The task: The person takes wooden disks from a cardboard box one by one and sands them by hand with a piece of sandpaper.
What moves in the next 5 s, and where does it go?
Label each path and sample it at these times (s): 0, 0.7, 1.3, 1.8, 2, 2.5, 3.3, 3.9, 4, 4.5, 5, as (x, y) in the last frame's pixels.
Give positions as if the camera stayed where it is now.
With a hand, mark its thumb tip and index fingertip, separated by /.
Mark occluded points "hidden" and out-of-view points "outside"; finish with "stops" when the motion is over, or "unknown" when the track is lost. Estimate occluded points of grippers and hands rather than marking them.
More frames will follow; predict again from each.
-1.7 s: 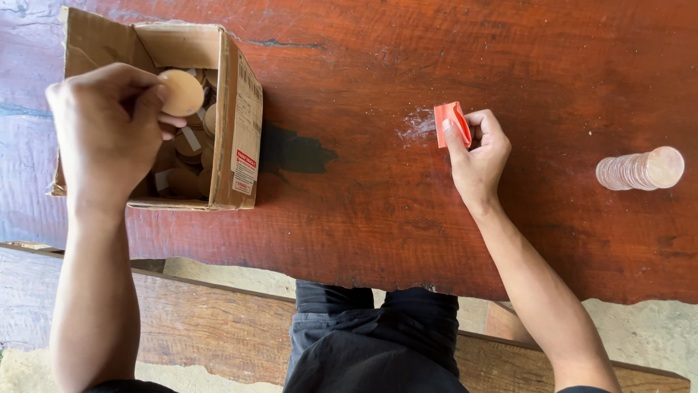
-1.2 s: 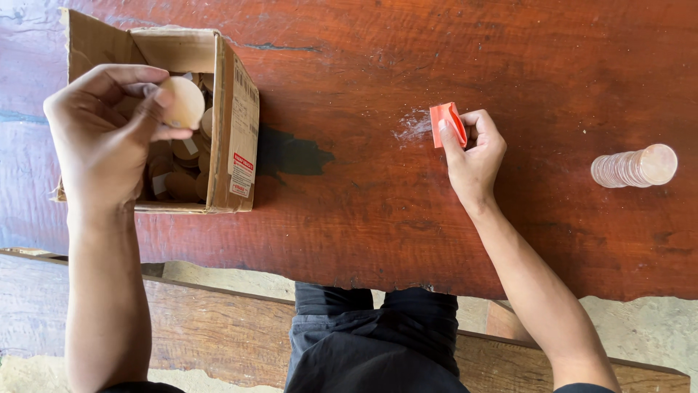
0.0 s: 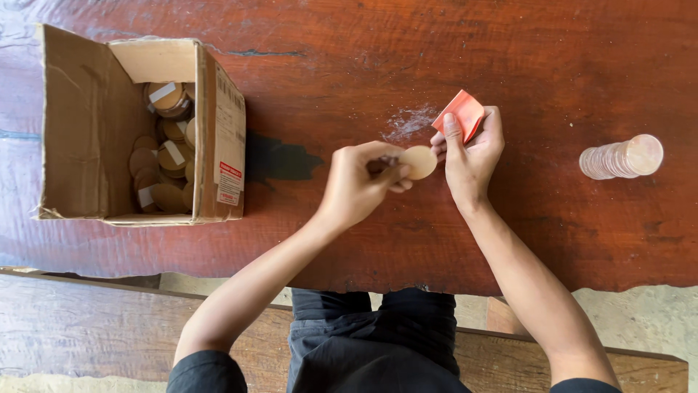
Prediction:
folded orange sandpaper: (461, 115) (442, 151) (423, 162) (429, 157) (439, 151) (427, 154) (444, 144) (422, 156) (435, 148) (443, 141) (445, 141)
round wooden disk: (417, 163) (413, 146) stops
left hand: (407, 168)/(409, 158) (405, 154)/(401, 153) stops
right hand: (450, 112)/(459, 119) (432, 150)/(437, 152) (412, 164)/(419, 173) (418, 158)/(420, 172) (430, 151)/(429, 165) (420, 157)/(423, 169) (431, 149)/(433, 163) (411, 160)/(419, 174) (425, 152)/(428, 164) (432, 145)/(440, 163) (435, 144)/(442, 163)

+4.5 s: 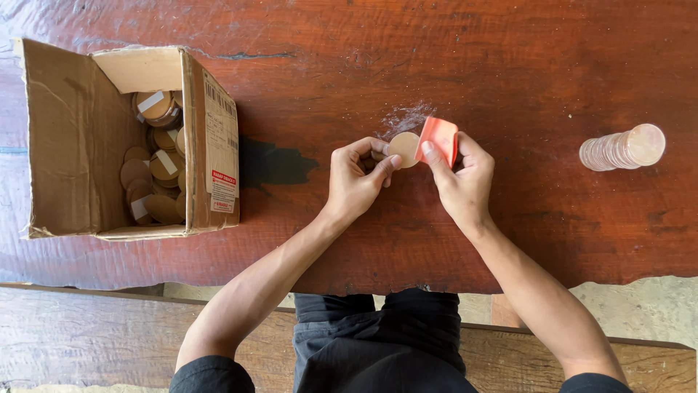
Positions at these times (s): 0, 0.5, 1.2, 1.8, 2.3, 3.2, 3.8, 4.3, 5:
folded orange sandpaper: (438, 140) (441, 140) (422, 149) (440, 138) (433, 142) (428, 143) (418, 149) (423, 148) (431, 142)
right hand: (427, 144)/(437, 163) (430, 143)/(438, 162) (409, 155)/(426, 170) (427, 143)/(437, 161) (420, 148)/(430, 163) (415, 148)/(430, 166) (407, 154)/(423, 170) (411, 151)/(427, 171) (421, 144)/(431, 163)

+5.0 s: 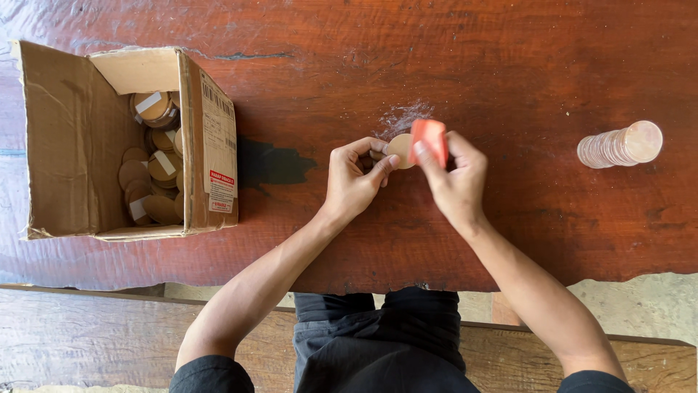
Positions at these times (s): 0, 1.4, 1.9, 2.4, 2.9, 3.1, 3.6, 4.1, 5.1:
folded orange sandpaper: (429, 141) (415, 147) (418, 145) (438, 133) (438, 133) (416, 147) (415, 147) (433, 135) (439, 132)
right hand: (418, 144)/(429, 163) (406, 153)/(422, 169) (407, 150)/(427, 161) (426, 134)/(442, 150) (424, 135)/(441, 150) (405, 154)/(423, 164) (404, 152)/(423, 162) (420, 140)/(440, 152) (426, 135)/(443, 150)

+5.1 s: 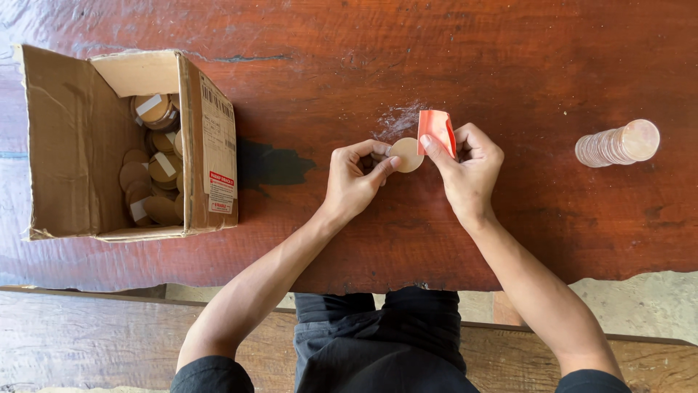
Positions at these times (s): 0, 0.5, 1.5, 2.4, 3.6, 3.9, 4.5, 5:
folded orange sandpaper: (436, 132) (421, 141) (424, 137) (429, 134) (413, 142) (403, 153) (415, 144) (420, 140)
round wooden disk: (407, 154) (405, 158) (407, 158) (409, 159) (409, 164) stops
right hand: (424, 136)/(441, 151) (410, 146)/(428, 154) (417, 143)/(433, 146) (420, 139)/(436, 142) (411, 150)/(421, 145) (401, 156)/(409, 151) (412, 148)/(420, 143) (419, 147)/(425, 139)

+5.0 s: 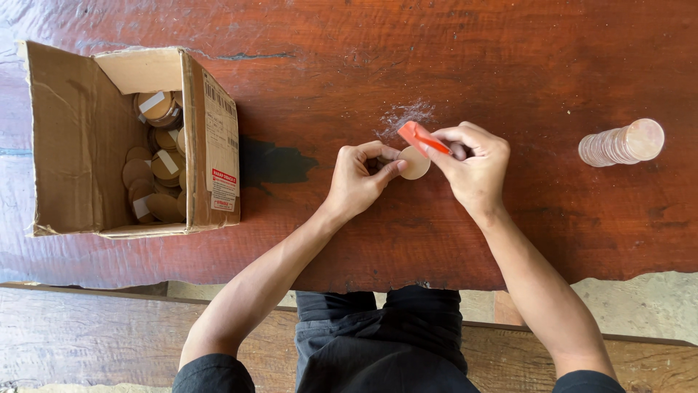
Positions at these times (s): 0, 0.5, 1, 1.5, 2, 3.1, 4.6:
folded orange sandpaper: (422, 138) (411, 147) (407, 151) (427, 132) (439, 116) (437, 127) (434, 130)
round wooden disk: (413, 163) (412, 166) (410, 167) (410, 160) (488, 148) (650, 144) (650, 144)
left hand: (404, 160)/(403, 161) (406, 162)/(405, 162) (404, 161)/(403, 162) (401, 158)/(400, 157) (459, 156)/(477, 143) (584, 142)/(581, 146) (139, 205)/(167, 210)
right hand: (422, 145)/(427, 137) (410, 152)/(416, 148) (407, 155)/(412, 147) (423, 135)/(432, 135) (438, 133)/(446, 132) (436, 130)/(443, 136) (432, 133)/(439, 141)

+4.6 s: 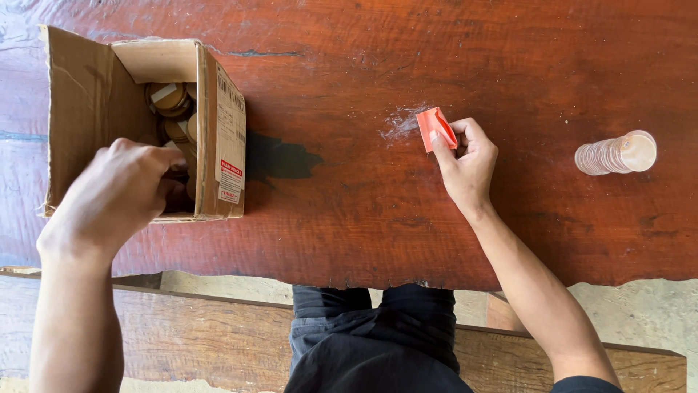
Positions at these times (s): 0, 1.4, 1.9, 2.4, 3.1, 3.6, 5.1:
folded orange sandpaper: (436, 129) (437, 128) (434, 128) (435, 128) (459, 120) (446, 131) (431, 152)
round wooden disk: hidden hidden (174, 112) (142, 108) (337, 125) (413, 127) (416, 126)
left hand: (147, 188)/(174, 194) (142, 188)/(153, 195) (160, 117)/(159, 117) (127, 118)/(128, 90) (327, 128)/(332, 130) (408, 134)/(406, 132) (409, 133)/(405, 134)
right hand: (435, 132)/(441, 140) (436, 131)/(441, 140) (434, 131)/(440, 139) (433, 131)/(439, 138) (452, 126)/(460, 125) (437, 139)/(445, 121) (424, 138)/(425, 153)

